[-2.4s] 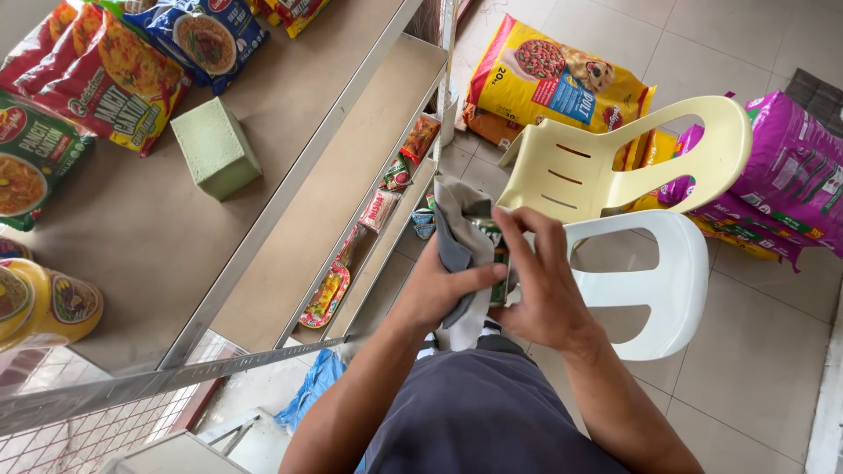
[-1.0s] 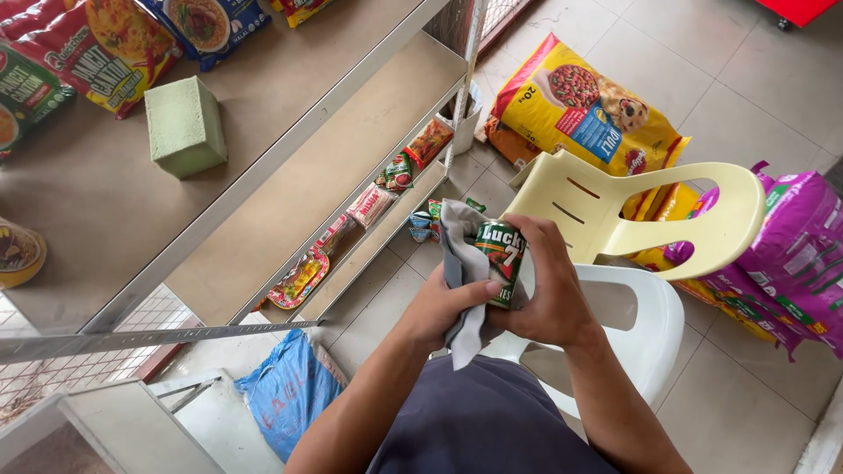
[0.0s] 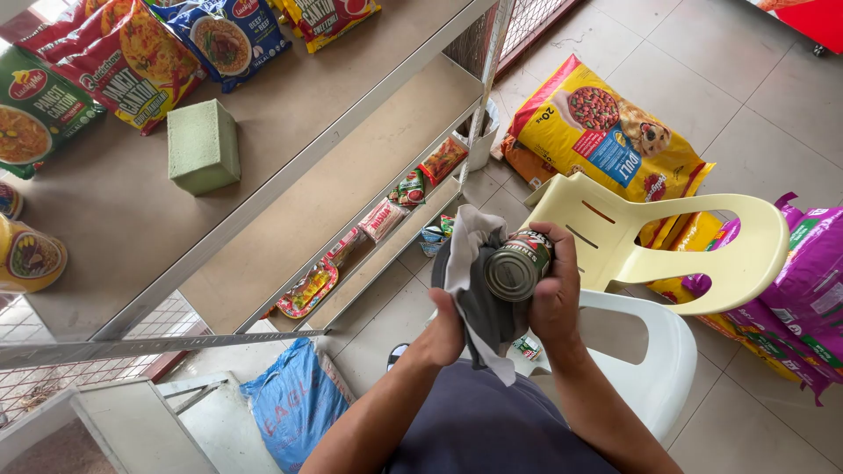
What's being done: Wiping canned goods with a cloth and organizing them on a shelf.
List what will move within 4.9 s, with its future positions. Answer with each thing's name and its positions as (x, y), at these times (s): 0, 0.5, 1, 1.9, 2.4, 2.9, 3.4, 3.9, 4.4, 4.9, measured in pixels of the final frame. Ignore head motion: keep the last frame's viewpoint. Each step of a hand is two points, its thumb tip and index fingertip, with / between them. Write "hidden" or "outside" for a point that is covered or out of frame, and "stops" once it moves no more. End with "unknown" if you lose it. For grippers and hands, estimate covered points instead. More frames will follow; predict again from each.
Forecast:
gray and white cloth: (474, 292) (481, 286) (462, 271) (470, 299) (482, 310) (494, 347) (515, 359) (488, 353) (458, 327) (407, 313)
green Lucky 7 sardine can: (519, 265) (517, 252) (513, 256) (530, 272) (535, 289) (542, 323) (545, 345) (521, 348) (479, 332) (449, 320)
left hand: (438, 300)/(513, 277) (463, 272)/(463, 224) (465, 256)/(462, 219) (487, 275)/(489, 249) (485, 270)/(504, 257) (510, 313)/(522, 285) (535, 349)/(520, 300) (511, 358)/(487, 297) (459, 336)/(455, 289) (426, 311)/(425, 268)
right hand: (549, 296)/(534, 226) (514, 257)/(523, 229) (503, 263)/(520, 232) (527, 288)/(536, 244) (503, 320)/(552, 261) (516, 374)/(538, 289) (537, 380)/(539, 288) (504, 405)/(499, 302) (455, 360)/(466, 299) (432, 347)/(442, 298)

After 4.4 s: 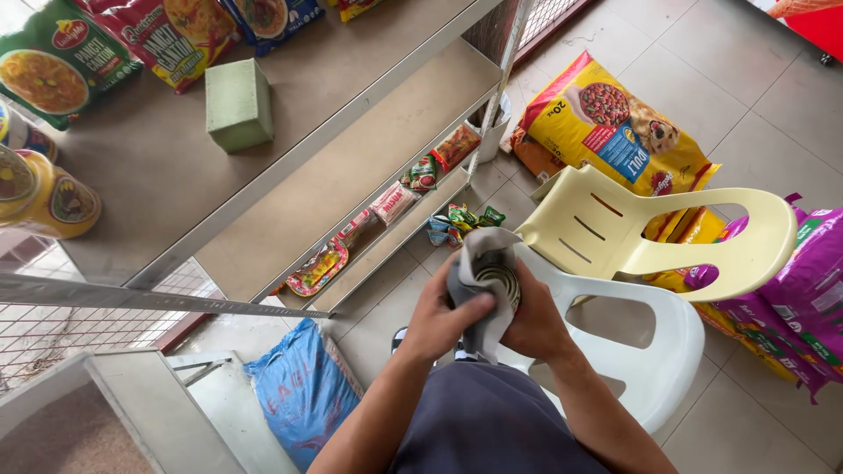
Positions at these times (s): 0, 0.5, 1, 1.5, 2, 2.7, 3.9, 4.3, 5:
gray and white cloth: (479, 283) (433, 266) (431, 253) (442, 248) (468, 254) (497, 269) (564, 302) (525, 307) (563, 269)
green Lucky 7 sardine can: (498, 290) (470, 278) (465, 274) (470, 270) (494, 276) (539, 314) (595, 259) (568, 272) (592, 258)
left hand: (481, 290)/(477, 248) (452, 263)/(451, 225) (447, 257)/(451, 230) (455, 256)/(458, 227) (492, 286)/(493, 240) (536, 290)/(534, 253) (595, 297)/(573, 259) (528, 258)/(543, 263) (600, 303)/(568, 246)
right hand: (474, 315)/(487, 258) (452, 303)/(464, 257) (452, 305)/(455, 264) (451, 302)/(457, 260) (475, 315)/(461, 264) (543, 362)/(511, 338) (618, 249)/(597, 234) (580, 264)/(586, 236) (595, 233)/(583, 225)

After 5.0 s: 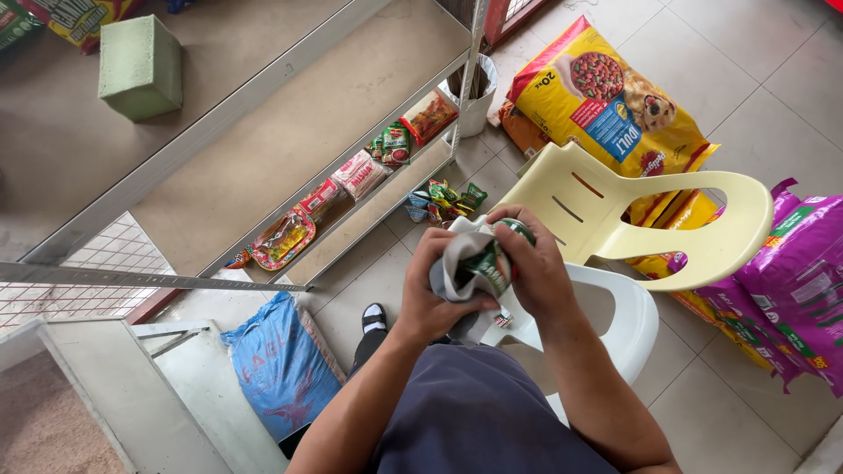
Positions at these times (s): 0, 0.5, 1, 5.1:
gray and white cloth: (461, 267) (422, 283) (336, 233) hidden
green Lucky 7 sardine can: (501, 254) (434, 237) (355, 199) outside
left hand: (496, 305)/(468, 243) (403, 218)/(445, 223) (337, 205)/(350, 192) unknown
right hand: (503, 228)/(496, 218) (432, 239)/(464, 204) (357, 211)/(385, 150) outside

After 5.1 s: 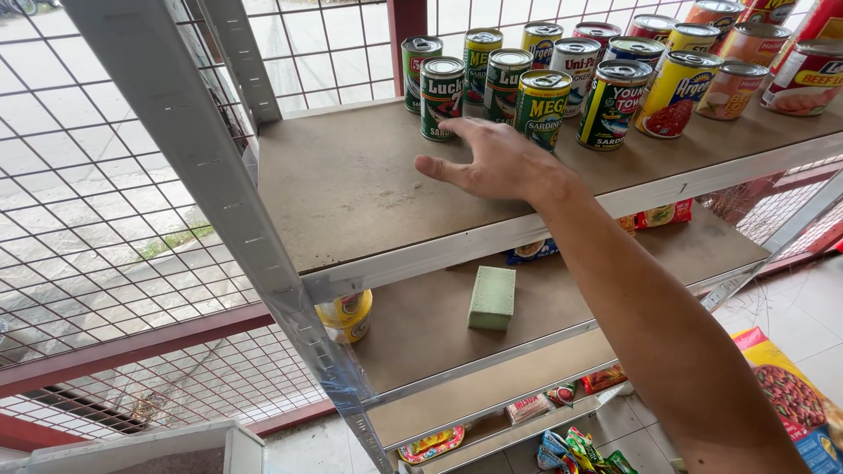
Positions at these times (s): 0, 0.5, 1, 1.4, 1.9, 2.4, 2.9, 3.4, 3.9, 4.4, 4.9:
right hand: (422, 171)/(449, 123) (689, 338)/(665, 327) unknown

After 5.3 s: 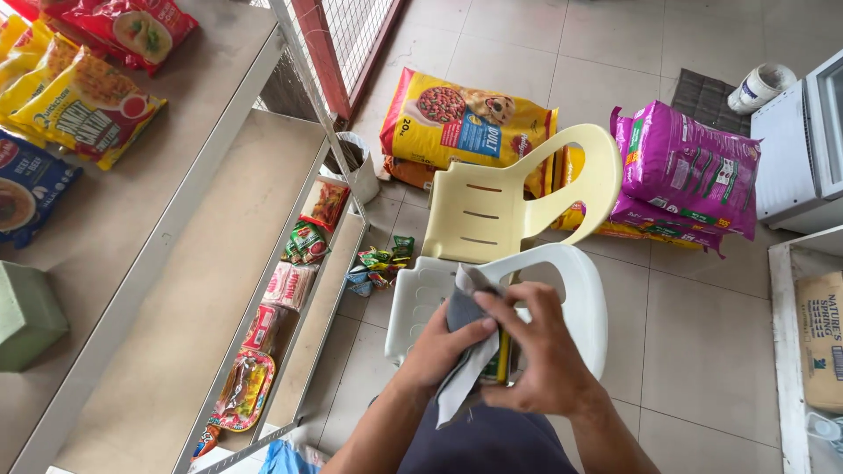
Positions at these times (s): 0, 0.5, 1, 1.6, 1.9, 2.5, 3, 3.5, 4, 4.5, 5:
gray and white cloth: (466, 336) (489, 322) (451, 313) (410, 341) (373, 353) (366, 388) (398, 393) (432, 377) (419, 360) (418, 355) (428, 341)
Young's Town sardine can: (497, 353) (522, 321) (482, 313) (418, 315) (378, 365) (372, 396) (418, 373) (447, 339) (436, 348) (438, 343) (450, 328)
left hand: (480, 321)/(490, 304) (514, 311)/(500, 281) (456, 277)/(470, 277) (427, 317)/(425, 301) (388, 334)/(410, 321) (382, 364)/(411, 346) (411, 365)/(436, 350) (437, 328)/(464, 328) (422, 329)/(433, 308) (430, 333)/(432, 304) (445, 318)/(441, 288)
right hand: (487, 381)/(487, 292) (514, 349)/(511, 265) (480, 362)/(478, 272) (429, 354)/(435, 269) (390, 407)/(399, 314) (383, 441)/(401, 344) (414, 425)/(431, 331) (446, 393)/(459, 299) (450, 389)/(426, 299) (452, 385)/(427, 295) (464, 369)/(437, 284)

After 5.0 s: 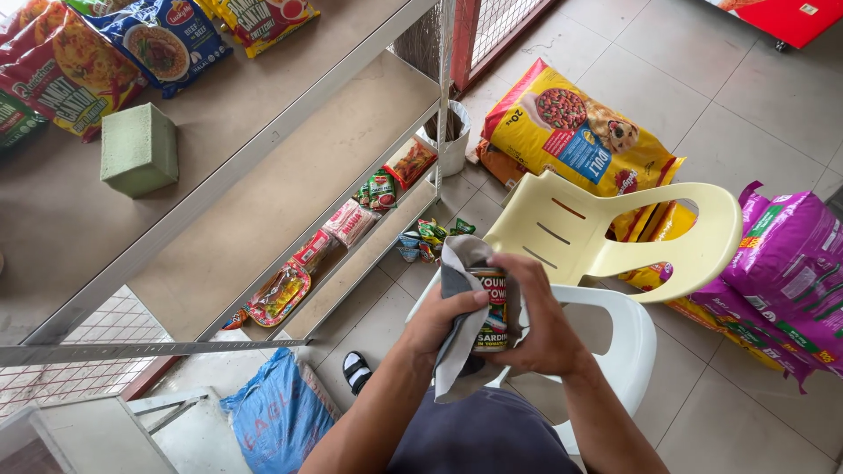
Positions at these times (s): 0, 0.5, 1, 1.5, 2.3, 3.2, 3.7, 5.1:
gray and white cloth: (460, 313) (456, 302) (462, 300) (487, 326) (479, 332) (447, 312) (416, 333) (423, 307)
Young's Town sardine can: (490, 309) (490, 329) (497, 328) (518, 297) (514, 300) (471, 339) (436, 356) (450, 320)
left hand: (486, 299)/(491, 271) (469, 293)/(487, 265) (472, 286)/(486, 264) (493, 305)/(478, 263) (504, 318)/(506, 281) (475, 303)/(491, 296) (446, 312)/(462, 318) (441, 284)/(453, 273)
right hand: (483, 353)/(492, 265) (479, 368)/(495, 275) (491, 375)/(495, 275) (500, 339)/(529, 258) (495, 339)/(526, 259) (449, 375)/(495, 296) (403, 382)/(459, 309) (444, 343)/(457, 258)

